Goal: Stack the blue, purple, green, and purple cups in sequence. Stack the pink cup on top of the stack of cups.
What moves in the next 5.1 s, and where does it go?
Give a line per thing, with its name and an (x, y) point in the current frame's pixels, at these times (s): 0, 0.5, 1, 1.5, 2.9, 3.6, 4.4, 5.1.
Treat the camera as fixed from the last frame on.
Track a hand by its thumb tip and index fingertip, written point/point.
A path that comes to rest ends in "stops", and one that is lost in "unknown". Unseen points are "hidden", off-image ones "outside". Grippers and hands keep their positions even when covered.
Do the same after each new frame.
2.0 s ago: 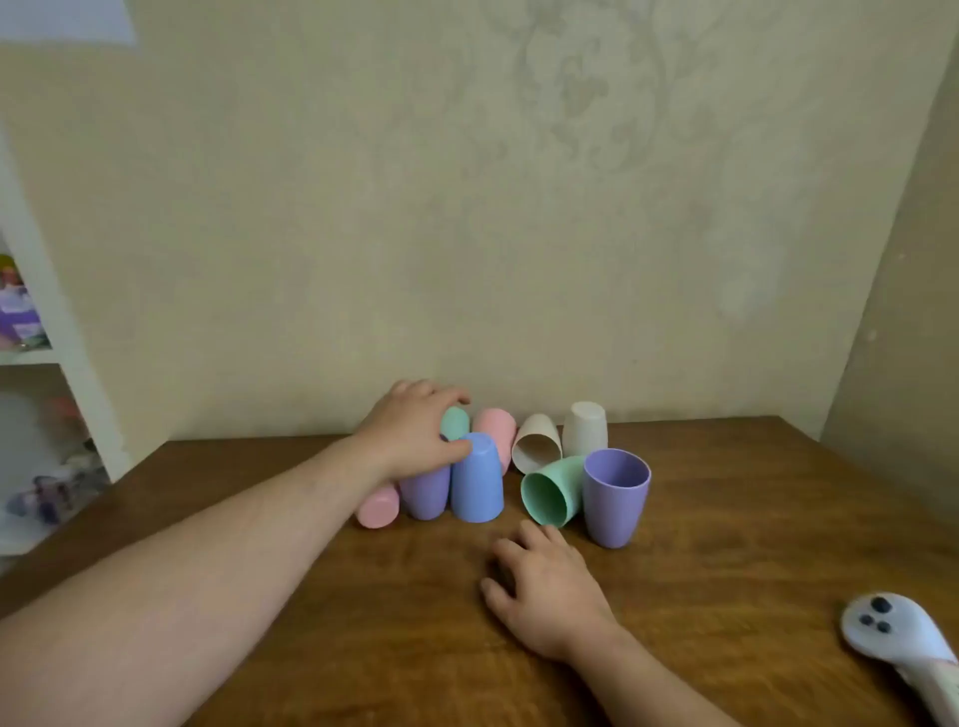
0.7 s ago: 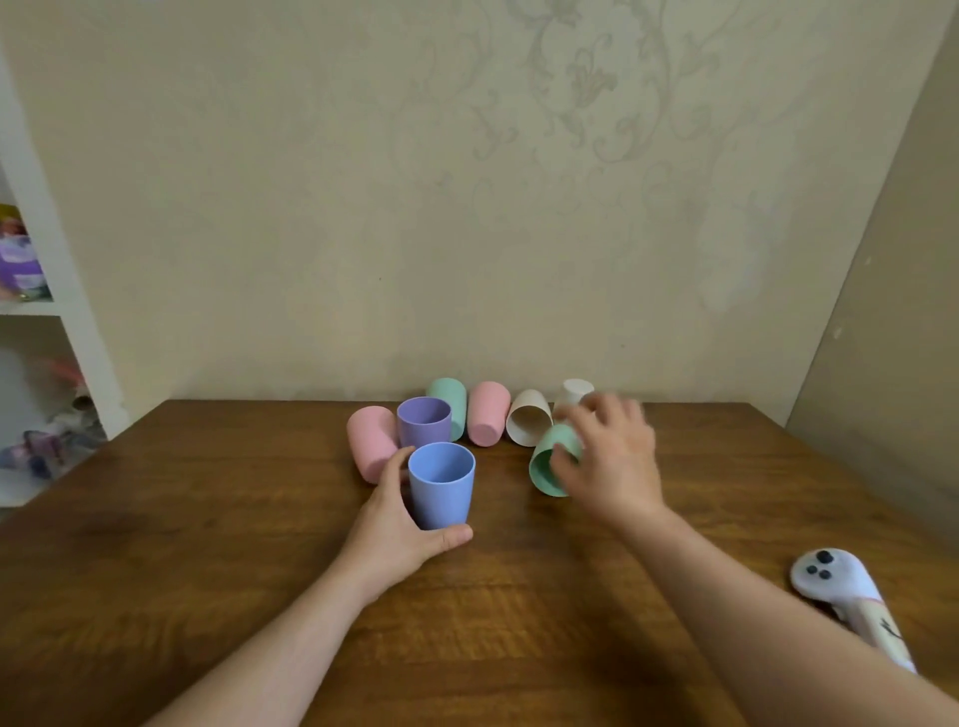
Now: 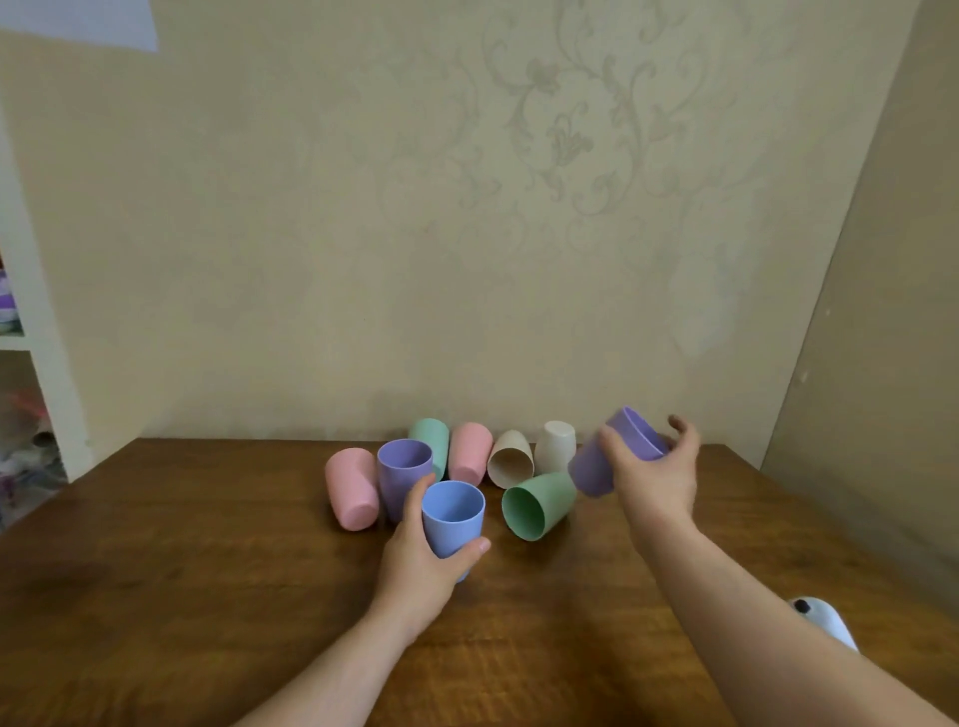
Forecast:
blue plastic cup: (453, 522) (446, 546) (452, 540) (458, 560) (483, 519) (480, 522) (480, 532) (481, 532)
purple plastic cup: (614, 453) (456, 493) (455, 496) (456, 492) (490, 473) (489, 474) (487, 483) (487, 484)
green plastic cup: (538, 505) (538, 505) (534, 517) (536, 508) (495, 430) (492, 433) (494, 450) (491, 449)
purple plastic cup: (403, 474) (403, 474) (403, 474) (403, 474) (429, 471) (419, 441) (495, 406) (493, 406)
pink plastic cup: (352, 487) (352, 487) (352, 487) (352, 487) (352, 487) (352, 487) (352, 487) (371, 480)
left hand: (488, 541)/(430, 472) (484, 556)/(434, 481) (493, 553)/(433, 477) (494, 504)/(448, 452) (437, 487)/(446, 440) (427, 449)/(384, 379) (505, 433)/(460, 363) (387, 501)/(341, 441)
right hand: (603, 430)/(672, 416) (426, 525)/(460, 427) (520, 550)/(528, 477) (509, 508)/(554, 473) (456, 493)/(492, 442) (453, 495)/(490, 442) (452, 503)/(489, 447) (453, 503)/(490, 448)

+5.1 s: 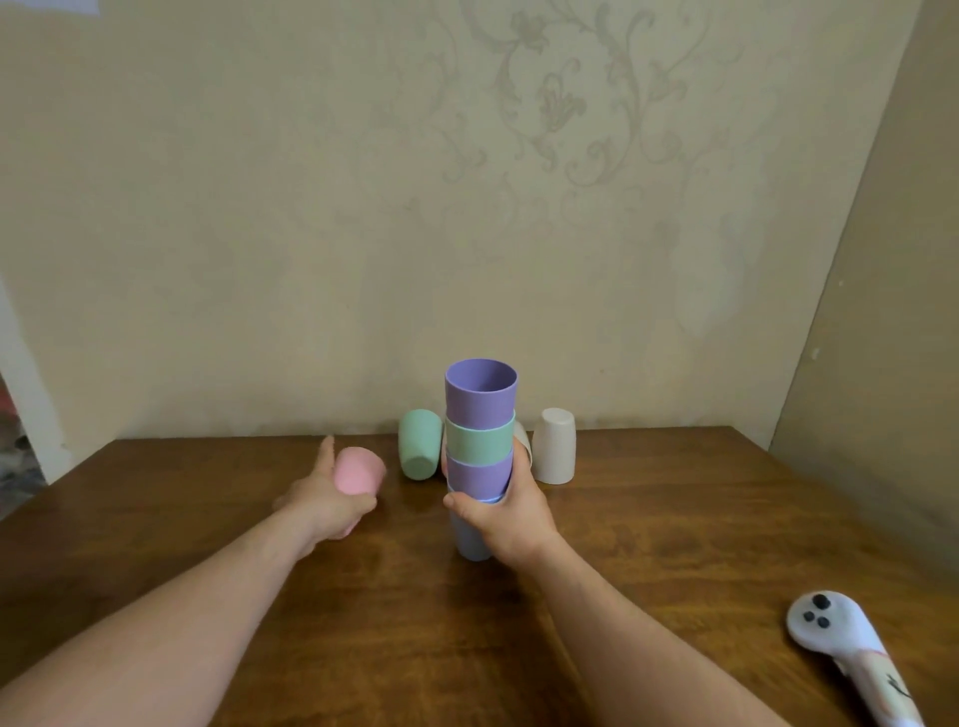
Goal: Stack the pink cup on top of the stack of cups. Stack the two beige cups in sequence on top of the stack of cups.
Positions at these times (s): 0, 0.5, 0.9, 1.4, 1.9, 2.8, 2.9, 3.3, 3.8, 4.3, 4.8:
blue plastic cup: (474, 532) (469, 535) (472, 540) (468, 540) (467, 541) (449, 519) (449, 513) (451, 508) (448, 531) (436, 556) (437, 559)
purple plastic cup: (479, 480) (478, 481) (481, 485) (475, 484) (475, 487) (448, 470) (446, 465) (448, 460) (446, 480) (444, 505) (440, 507)
green plastic cup: (479, 445) (478, 445) (481, 448) (477, 449) (482, 450) (446, 438) (445, 433) (450, 429) (445, 447) (433, 460) (447, 468)
purple plastic cup: (481, 397) (479, 398) (482, 400) (486, 411) (490, 413) (446, 398) (445, 393) (450, 389) (445, 405) (432, 422) (457, 435)
pink plastic cup: (355, 480) (319, 529) (359, 305) (462, 355) (471, 363) (436, 352) (435, 348) (438, 341) (439, 350) (421, 368) (427, 375)
beige plastic cup: (554, 445) (554, 445) (554, 445) (554, 445) (554, 445) (554, 445) (554, 445) (546, 456) (568, 514) (552, 526) (553, 540)
left hand: (375, 499)/(325, 437) (363, 523)/(335, 462) (409, 285)/(369, 264) (510, 368)/(467, 328) (511, 371)/(470, 335) (480, 464)/(455, 436) (479, 456)/(451, 429) (481, 452)/(458, 429) (488, 463)/(445, 425) (472, 470)/(403, 397) (478, 394)/(440, 364)
right hand: (443, 502)/(482, 441) (442, 505)/(481, 443) (445, 509)/(485, 447) (439, 509)/(477, 447) (436, 509)/(479, 445) (490, 531)/(465, 482) (534, 449)/(519, 431) (566, 464)/(545, 427) (554, 516)/(575, 466) (538, 544)/(559, 464) (528, 554)/(566, 484)

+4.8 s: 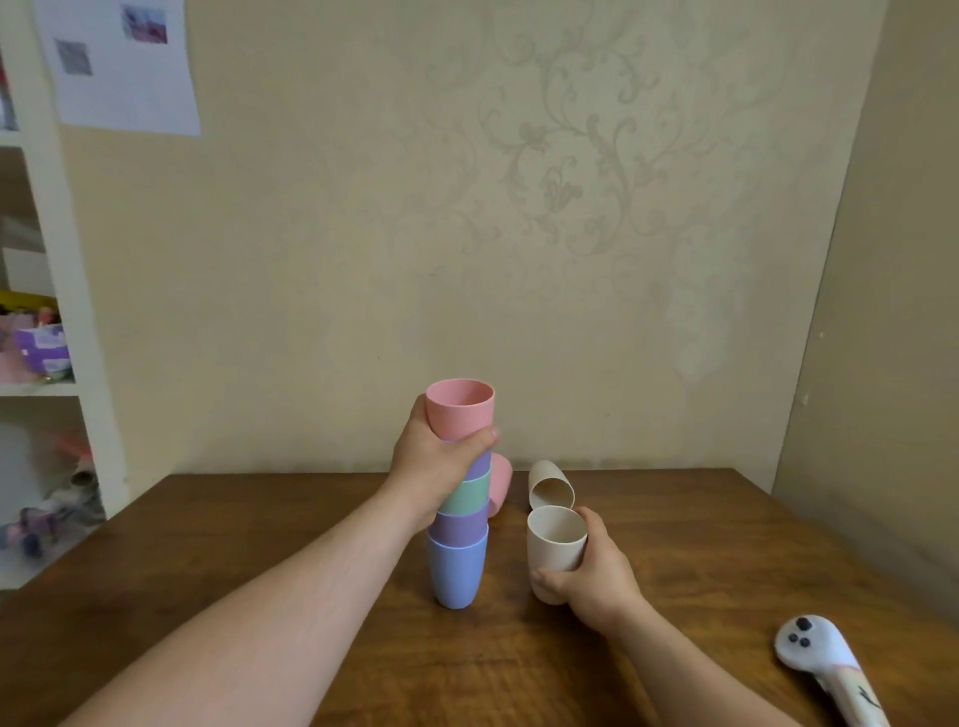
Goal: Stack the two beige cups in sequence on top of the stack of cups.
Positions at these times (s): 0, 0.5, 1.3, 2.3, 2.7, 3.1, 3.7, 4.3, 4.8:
blue plastic cup: (457, 573) (456, 572) (459, 554) (457, 536) (451, 561) (450, 563) (450, 561) (450, 560) (439, 553)
purple plastic cup: (460, 528) (459, 528) (465, 513) (461, 498) (455, 518) (454, 519) (452, 517) (453, 517) (433, 510)
green plastic cup: (466, 495) (464, 496) (475, 482) (468, 470) (462, 487) (457, 488) (458, 485) (460, 487) (430, 479)
purple plastic cup: (475, 465) (474, 466) (461, 440) (457, 431) (457, 451) (467, 458) (468, 451) (469, 459) (432, 449)
pink plastic cup: (460, 411) (459, 411) (461, 415) (457, 407) (454, 420) (452, 417) (452, 411) (453, 415) (409, 407)
beige plastic cup: (554, 552) (536, 320) (466, 371) (460, 362) (454, 372) (456, 370) (450, 369) (446, 383) (399, 374)
beige plastic cup: (550, 486) (550, 486) (550, 486) (550, 501) (581, 550) (580, 548) (519, 290) (456, 334) (395, 332)
left hand: (492, 431)/(460, 407) (493, 433)/(460, 408) (495, 423)/(453, 398) (489, 420)/(455, 402) (490, 430)/(453, 407) (489, 426)/(448, 397) (483, 399)/(443, 375) (490, 419)/(443, 380) (443, 416)/(401, 386)
right hand: (537, 577)/(571, 514) (523, 309)/(568, 295) (514, 399)/(533, 374) (543, 521)/(548, 489) (553, 527)/(561, 486) (570, 563)/(586, 489) (510, 273)/(546, 264) (433, 353)/(470, 305) (460, 504)/(474, 499)

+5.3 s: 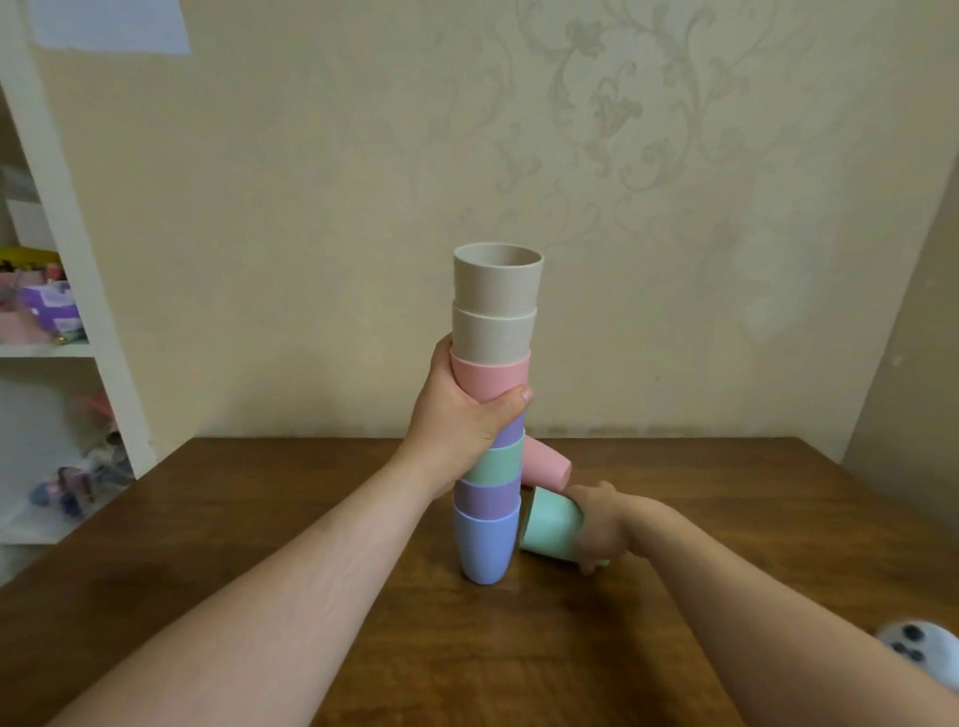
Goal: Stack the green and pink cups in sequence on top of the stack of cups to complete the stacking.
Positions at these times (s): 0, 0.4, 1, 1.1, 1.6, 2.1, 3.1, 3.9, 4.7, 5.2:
pink plastic cup: (490, 378) (494, 380) (518, 384) (520, 385) (519, 384) (497, 381) (495, 385) (488, 378) (492, 383) (505, 380)
beige plastic cup: (491, 337) (499, 338) (499, 333) (497, 334) (494, 334) (497, 341) (496, 340) (486, 337) (496, 340) (514, 341)
green plastic cup: (557, 526) (611, 515) (641, 449) (655, 344) (530, 153) (508, 216) (510, 219) (485, 208) (490, 204) (506, 196)
pink plastic cup: (544, 465) (544, 465) (544, 465) (544, 465) (544, 465) (544, 465) (587, 486) (604, 473) (545, 14) (510, 141)
left hand: (526, 394)/(482, 348) (542, 391)/(481, 339) (546, 301)/(494, 283) (542, 300)/(492, 286) (532, 303)/(489, 286) (545, 381)/(478, 319) (535, 406)/(487, 347) (503, 410)/(479, 357) (522, 260)/(437, 181) (533, 302)/(492, 241)
right hand: (577, 569)/(564, 501) (560, 552)/(606, 497) (584, 434)/(640, 406) (598, 332)/(656, 311) (472, 167)/(547, 134) (501, 212)/(525, 206) (570, 539)/(590, 490) (586, 456)/(627, 431) (503, 9)/(581, 7) (470, 171)/(513, 160)

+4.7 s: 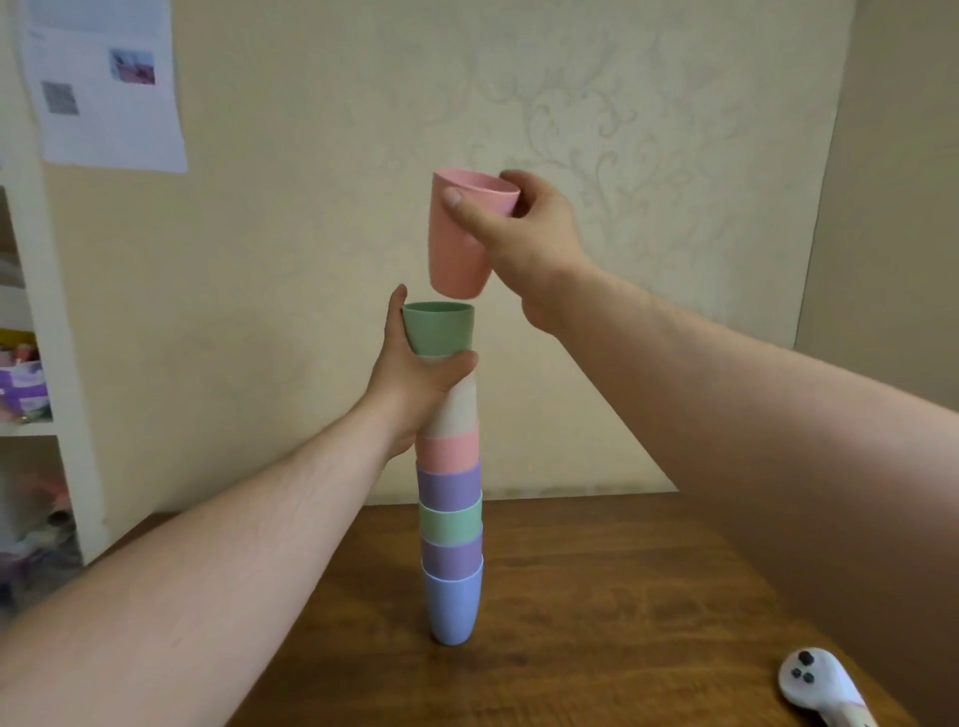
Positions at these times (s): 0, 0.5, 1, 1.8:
blue plastic cup: (453, 607) (454, 605) (453, 603) (465, 525)
purple plastic cup: (451, 559) (455, 557) (453, 555) (465, 490)
green plastic cup: (450, 523) (455, 522) (454, 520) (464, 463)
purple plastic cup: (448, 489) (454, 487) (454, 483) (464, 434)
pink plastic cup: (448, 453) (459, 450) (453, 446) (462, 404)
beige plastic cup: (451, 417) (466, 418) (451, 407) (459, 373)
beige plastic cup: (448, 378) (449, 373) (450, 367) (457, 341)
green plastic cup: (437, 330) (446, 331) (450, 325) (454, 307)
pink plastic cup: (466, 232) (452, 284) (451, 279) (453, 272)
left hand: (470, 353)/(402, 289) (479, 385)/(447, 336) (477, 606)/(451, 533) (475, 540)/(449, 501)
right hand: (447, 195)/(505, 181) (426, 291)/(461, 278) (438, 590)/(459, 534) (452, 508)/(476, 482)

